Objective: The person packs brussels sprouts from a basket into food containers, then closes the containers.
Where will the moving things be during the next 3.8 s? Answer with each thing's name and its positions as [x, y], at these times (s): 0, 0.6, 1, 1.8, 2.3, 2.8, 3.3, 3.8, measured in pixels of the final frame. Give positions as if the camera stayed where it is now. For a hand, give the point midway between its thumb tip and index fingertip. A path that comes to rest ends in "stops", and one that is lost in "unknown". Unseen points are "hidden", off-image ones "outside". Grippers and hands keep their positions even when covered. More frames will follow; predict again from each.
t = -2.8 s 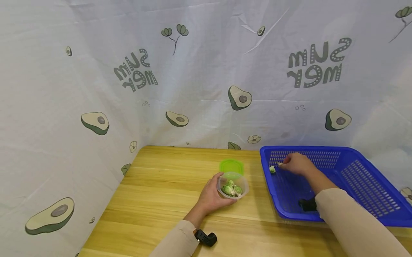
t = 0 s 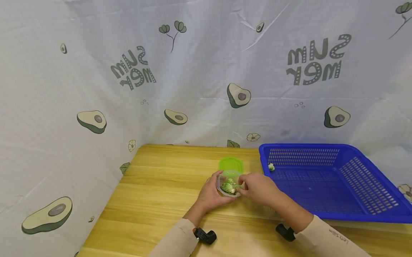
right hand: [247, 191] [253, 177] [267, 162] [283, 161] [285, 168] [283, 174] [282, 174] [283, 169]

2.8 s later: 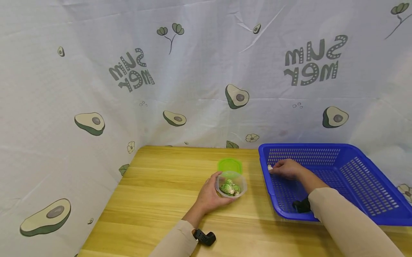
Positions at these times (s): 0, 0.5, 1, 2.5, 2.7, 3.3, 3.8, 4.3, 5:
green and white brussels sprout: [270, 168] [270, 169] [271, 165] [243, 170] [234, 178] [235, 180] stops
left hand: [236, 186] [236, 186] [236, 187] [235, 186] [236, 186] [236, 186] [236, 186] [236, 186] [221, 172]
right hand: [282, 174] [281, 174] [282, 170] [251, 175] [243, 182] [243, 184] [244, 183] [246, 182] [259, 176]

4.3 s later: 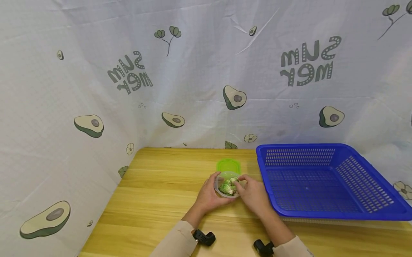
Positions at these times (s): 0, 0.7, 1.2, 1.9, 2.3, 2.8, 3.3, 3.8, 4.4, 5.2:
round green plastic lid: [229, 167] [229, 167] [229, 167] [229, 167] [229, 166] [230, 164] [230, 159] [231, 168] [229, 183] [230, 183]
left hand: [234, 186] [220, 172] [222, 168] [226, 171] [227, 171] [227, 169] [226, 162] [225, 171] [225, 182] [226, 183]
right hand: [244, 182] [257, 176] [251, 173] [250, 174] [250, 173] [250, 170] [252, 163] [252, 170] [252, 182] [249, 183]

